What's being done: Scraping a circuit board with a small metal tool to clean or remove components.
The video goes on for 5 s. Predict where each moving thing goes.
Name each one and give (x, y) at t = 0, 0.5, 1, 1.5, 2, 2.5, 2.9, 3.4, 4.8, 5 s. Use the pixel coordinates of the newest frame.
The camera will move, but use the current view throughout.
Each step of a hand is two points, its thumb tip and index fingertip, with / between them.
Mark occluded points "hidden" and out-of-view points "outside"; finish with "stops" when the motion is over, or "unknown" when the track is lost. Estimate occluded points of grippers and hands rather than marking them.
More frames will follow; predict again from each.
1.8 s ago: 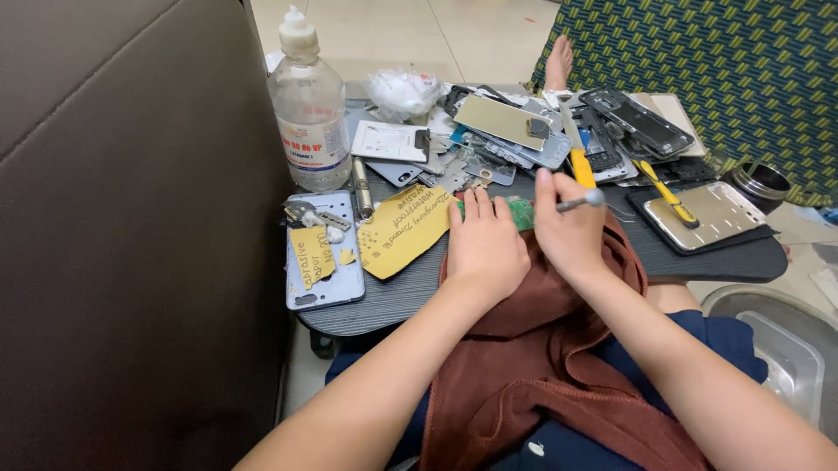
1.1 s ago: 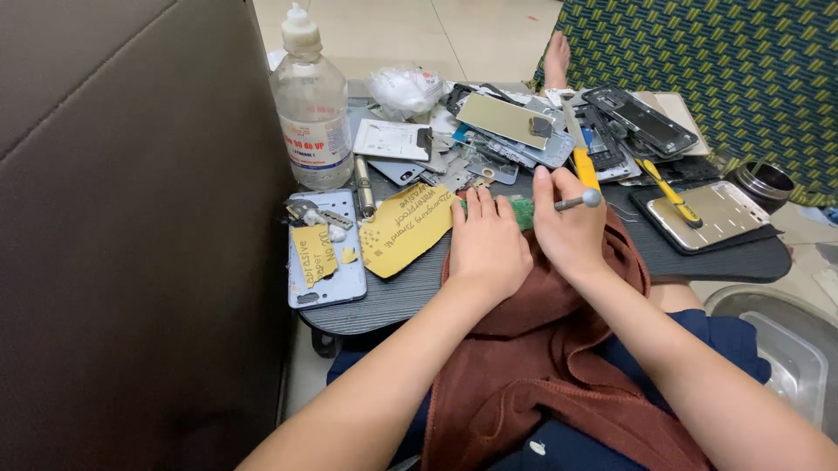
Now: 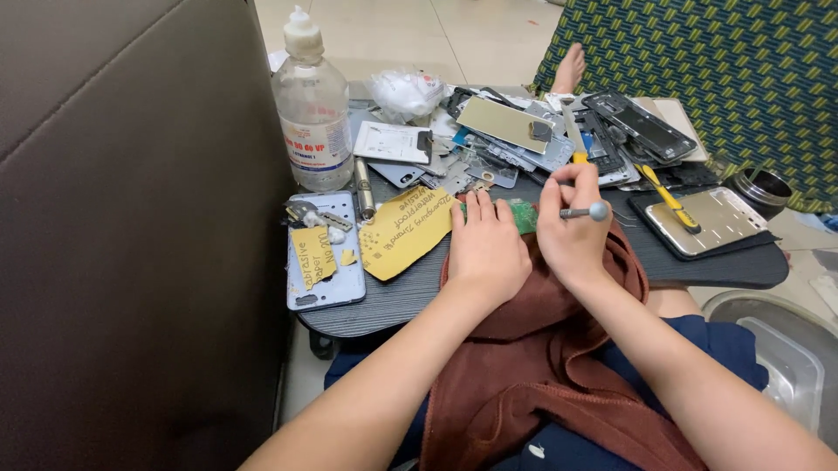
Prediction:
green circuit board: (517, 215) (516, 215) (516, 215) (517, 217) (516, 217) (516, 216) (515, 215) (514, 214) (499, 145) (499, 184)
small metal screwdriver: (574, 213) (566, 216) (564, 216) (569, 221) (565, 221) (557, 219) (557, 219) (559, 224) (596, 212) (590, 212)
left hand: (517, 235)/(496, 201) (518, 238)/(497, 202) (518, 239)/(498, 204) (518, 238)/(497, 203) (517, 239)/(496, 204) (517, 238)/(496, 203) (516, 239)/(496, 202) (514, 241)/(496, 203) (493, 160)/(476, 159) (490, 168)/(493, 170)
right hand: (553, 184)/(549, 183) (550, 198)/(539, 192) (545, 203)/(532, 201) (548, 203)/(533, 202) (546, 204)/(530, 204) (542, 207)/(527, 209) (541, 208)/(525, 208) (536, 208)/(519, 207) (569, 196)/(555, 187) (565, 184)/(564, 177)

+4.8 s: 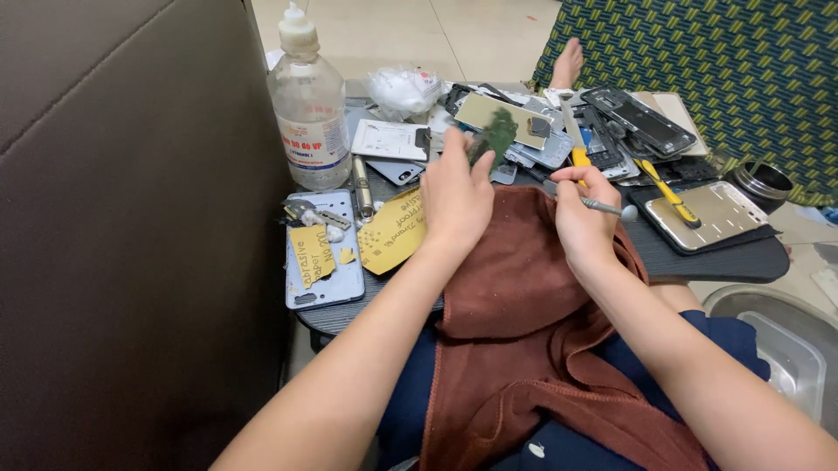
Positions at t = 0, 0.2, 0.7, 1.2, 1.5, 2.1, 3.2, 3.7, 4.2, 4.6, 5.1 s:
green circuit board: (495, 137) (495, 176) (489, 180) (494, 182) (496, 184) stops
small metal screwdriver: (593, 204) (587, 204) (552, 163) (549, 162) (560, 163) (559, 164) (556, 164) (556, 165) (555, 162) (551, 152) (555, 161)
left hand: (489, 153)/(472, 152) (485, 161)/(489, 162) (464, 149)/(492, 155) (477, 174)/(473, 150) (481, 173)/(472, 146) (478, 175)/(469, 149) (477, 173)/(470, 149) (477, 172)/(468, 147) (479, 176)/(474, 150) (483, 172)/(480, 149) (479, 167)/(489, 164)
right hand: (566, 188)/(552, 179) (562, 176)/(561, 169) (530, 129)/(511, 159) (527, 129)/(523, 166) (541, 126)/(538, 164) (533, 131)/(535, 166) (524, 138)/(528, 171) (523, 138)/(528, 171) (521, 140)/(526, 170) (519, 134)/(527, 159) (525, 141)/(533, 170)

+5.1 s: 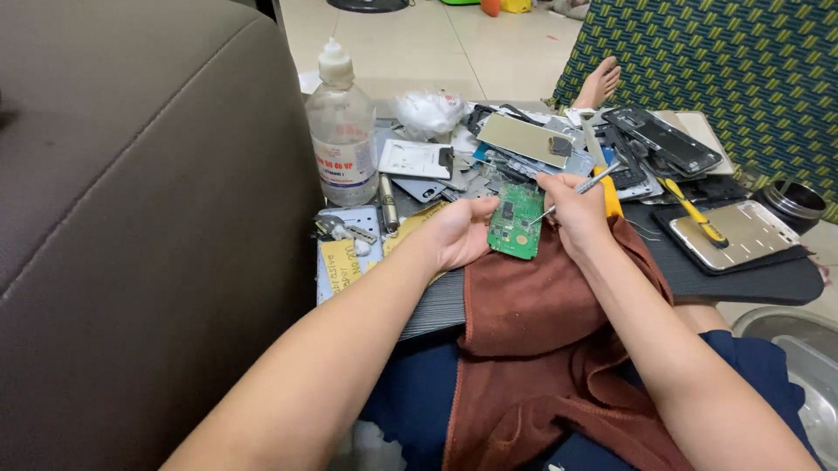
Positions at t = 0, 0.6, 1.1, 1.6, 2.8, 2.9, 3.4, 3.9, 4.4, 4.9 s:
small metal screwdriver: (572, 194) (572, 192) (583, 189) (583, 188) (584, 187) (573, 188) (577, 189) (561, 183) (540, 189) (565, 187)
left hand: (497, 198)/(506, 193) (494, 190)/(513, 196) (493, 183)/(510, 193) stops
right hand: (542, 174)/(550, 202) (541, 174)/(549, 199) (548, 169)/(553, 195) (546, 169)/(552, 194) (543, 170)/(547, 188) (534, 175)/(543, 198) (539, 174)/(547, 198) (534, 170)/(544, 189) (530, 169)/(538, 187) (558, 168)/(582, 152)

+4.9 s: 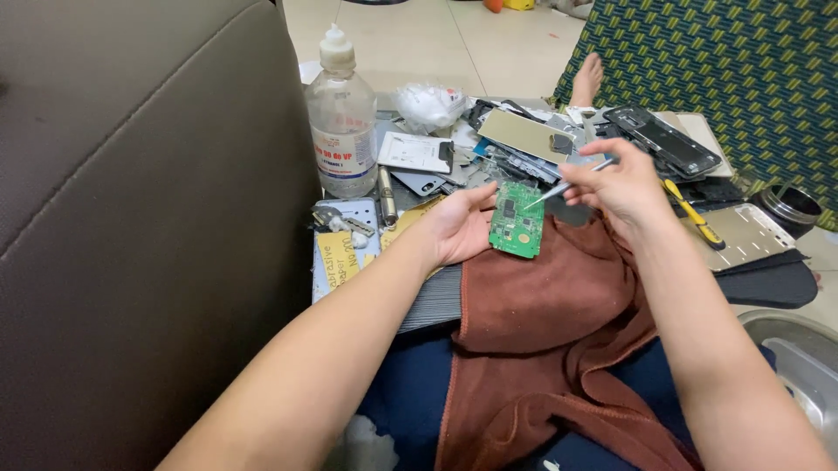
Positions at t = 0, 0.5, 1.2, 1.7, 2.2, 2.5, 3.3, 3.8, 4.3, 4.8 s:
small metal screwdriver: (568, 184) (565, 188) (559, 187) (557, 189) (567, 186) (543, 194) (572, 187) (557, 191) (558, 190) (550, 194)
right hand: (563, 165)/(587, 150) (558, 170)/(581, 159) (553, 169)/(573, 157) (551, 170)/(572, 159) (560, 166)/(581, 157) (539, 174)/(559, 164) (565, 166)/(585, 159) (553, 169)/(573, 162) (554, 169)/(572, 161) (547, 171)/(566, 163)

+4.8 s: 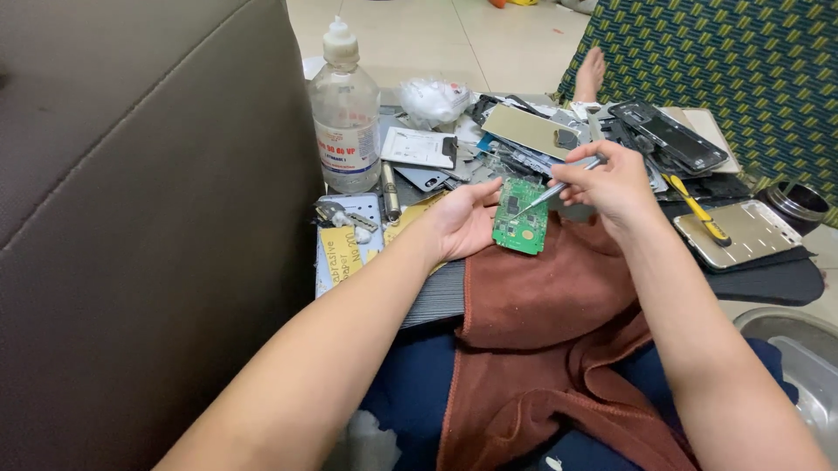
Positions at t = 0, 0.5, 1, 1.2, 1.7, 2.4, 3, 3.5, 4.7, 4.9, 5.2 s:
small metal screwdriver: (554, 190) (548, 190) (546, 191) (548, 193) (545, 190) (534, 193) (543, 192) (540, 194) (557, 191) (541, 193) (557, 190)
right hand: (551, 166)/(571, 159) (542, 169)/(564, 159) (541, 170)/(562, 158) (545, 172)/(564, 164) (534, 181)/(567, 152) (518, 190)/(546, 162) (535, 183)/(560, 159) (528, 188)/(552, 162) (549, 182)/(570, 158) (526, 187)/(549, 162) (549, 180)/(571, 158)

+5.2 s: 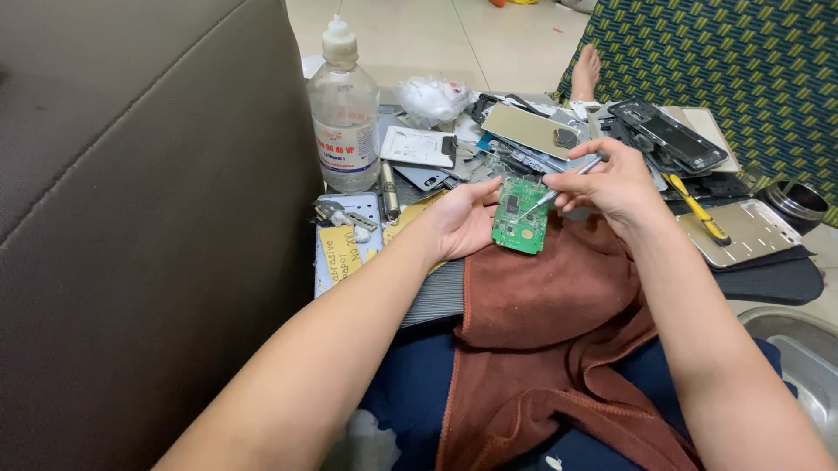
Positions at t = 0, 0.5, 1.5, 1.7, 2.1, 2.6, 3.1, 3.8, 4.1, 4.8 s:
green circuit board: (521, 215) (521, 215) (520, 215) (521, 217) (524, 214) (536, 213) (501, 215) (436, 266) (448, 234) (455, 248)
small metal screwdriver: (558, 190) (543, 195) (572, 185) (552, 195) (566, 188) (572, 182) (582, 201) (565, 204) (567, 189) (534, 189)
left hand: (499, 173)/(519, 190) (498, 172)/(519, 190) (496, 178)/(520, 189) (498, 174)/(521, 192) (501, 172)/(523, 190) (518, 171)/(538, 188) (512, 207)/(499, 188) (443, 256)/(447, 249) (461, 225)/(459, 222) (458, 230)/(464, 234)
right hand: (550, 179)/(572, 157) (531, 187)/(552, 162) (569, 176)/(583, 153) (540, 189)/(559, 163) (558, 177)/(579, 157) (569, 171)/(589, 154) (575, 195)/(588, 173) (562, 196)/(572, 178) (565, 177)/(583, 165) (530, 182)/(548, 171)

